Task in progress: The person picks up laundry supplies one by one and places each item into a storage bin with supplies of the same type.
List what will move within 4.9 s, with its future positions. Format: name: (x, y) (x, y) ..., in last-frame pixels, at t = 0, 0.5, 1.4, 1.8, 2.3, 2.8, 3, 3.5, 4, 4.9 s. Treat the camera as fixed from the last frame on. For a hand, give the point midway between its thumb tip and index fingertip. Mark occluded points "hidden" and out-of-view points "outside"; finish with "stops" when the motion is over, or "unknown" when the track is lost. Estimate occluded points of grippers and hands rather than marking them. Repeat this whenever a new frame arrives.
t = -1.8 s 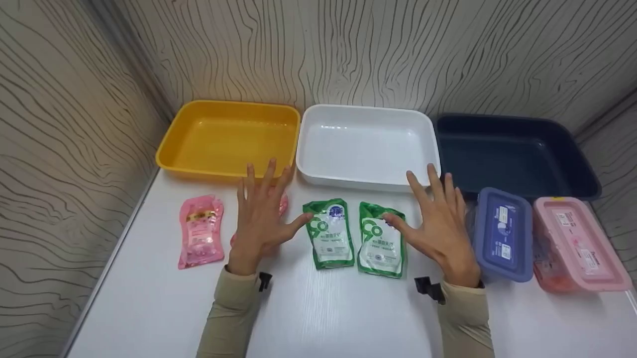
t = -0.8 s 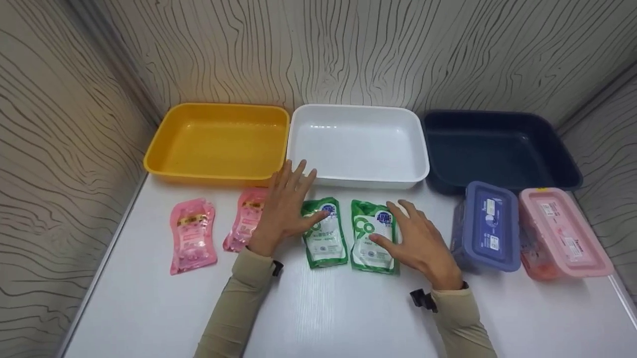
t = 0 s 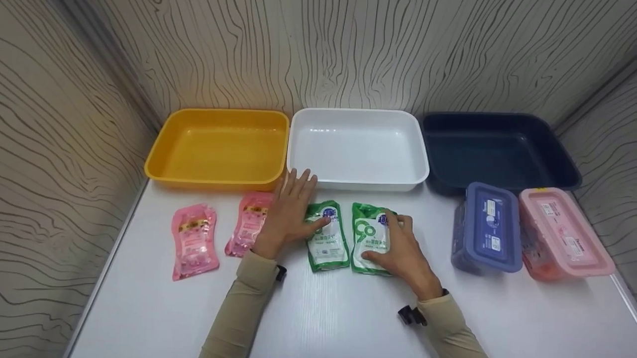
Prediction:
green and white detergent pouch: (373, 239) (373, 240) (385, 223) (387, 210) (393, 190) (393, 179) (393, 174) (393, 163) (395, 155) (385, 153)
right hand: (383, 239) (392, 241) (404, 222) (407, 210) (412, 190) (414, 178) (414, 173) (414, 163) (417, 156) (407, 154)

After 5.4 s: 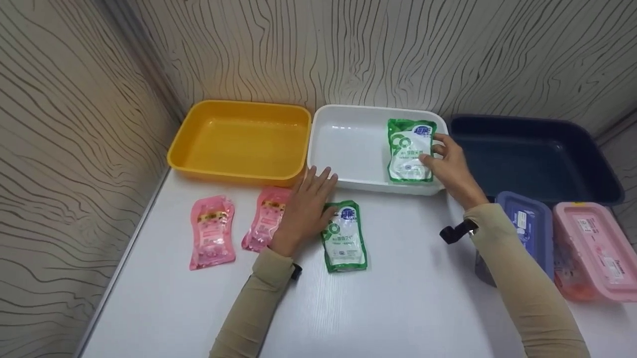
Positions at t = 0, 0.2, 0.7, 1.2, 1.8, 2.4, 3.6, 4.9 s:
right hand: (434, 152) (433, 150) (433, 150) (433, 157) (430, 159) (429, 159) (423, 166) (409, 163)

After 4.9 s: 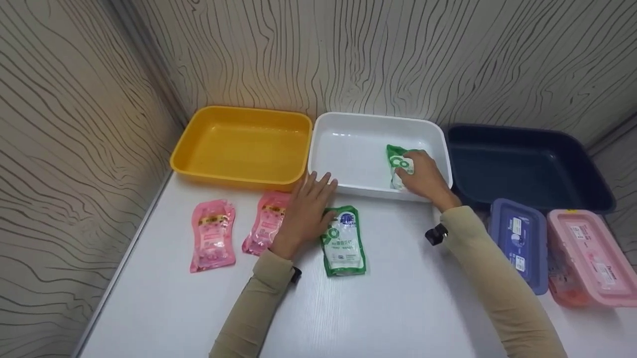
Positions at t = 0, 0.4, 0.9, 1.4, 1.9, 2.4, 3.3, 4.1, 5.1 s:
green and white detergent pouch: (342, 241) (342, 241) (342, 241) (342, 241) (342, 241) (341, 240) (348, 243) (350, 245) (357, 237)
right hand: (408, 170) (399, 181) (385, 210) (364, 231) (356, 240) (358, 242) (361, 250) (367, 251) (375, 241)

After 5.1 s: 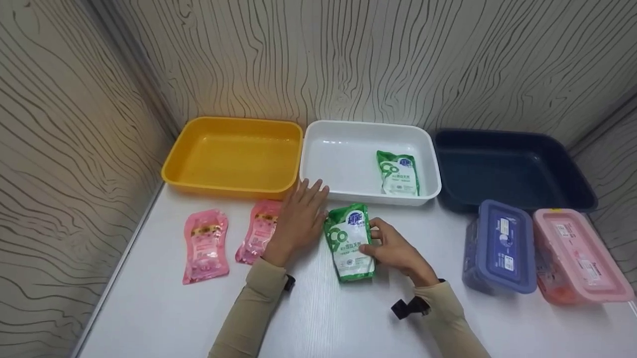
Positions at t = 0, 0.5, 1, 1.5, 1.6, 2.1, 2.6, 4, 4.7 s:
green and white detergent pouch: (349, 243) (354, 236) (354, 234) (355, 228) (354, 227) (355, 220) (353, 211) (350, 184) (358, 165)
right hand: (367, 246) (372, 240) (374, 239) (374, 234) (375, 232) (374, 225) (371, 218) (368, 190) (376, 171)

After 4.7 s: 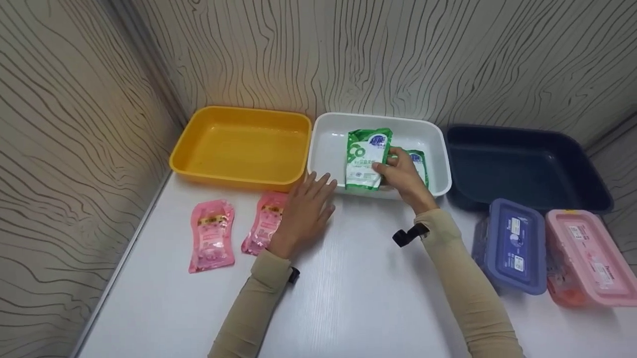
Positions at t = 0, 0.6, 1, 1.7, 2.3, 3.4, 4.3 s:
left hand: (343, 201) (344, 202) (344, 202) (344, 202) (344, 202) (337, 203) (275, 225)
right hand: (385, 165) (388, 162) (386, 164) (380, 170) (380, 171) (377, 158) (309, 187)

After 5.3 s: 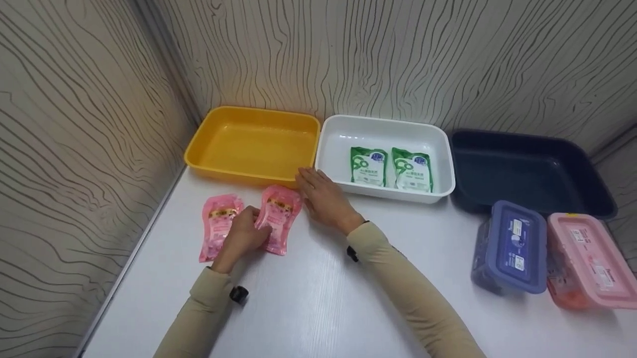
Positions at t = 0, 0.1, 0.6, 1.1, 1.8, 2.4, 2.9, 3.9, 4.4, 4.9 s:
pink detergent pouch: (277, 219) (276, 219) (270, 218) (264, 215) (263, 190) (267, 164) (274, 145) (282, 148) (289, 151) (290, 153)
left hand: (275, 231) (273, 231) (266, 230) (256, 228) (256, 204) (260, 180) (265, 161) (276, 160) (286, 163) (287, 172)

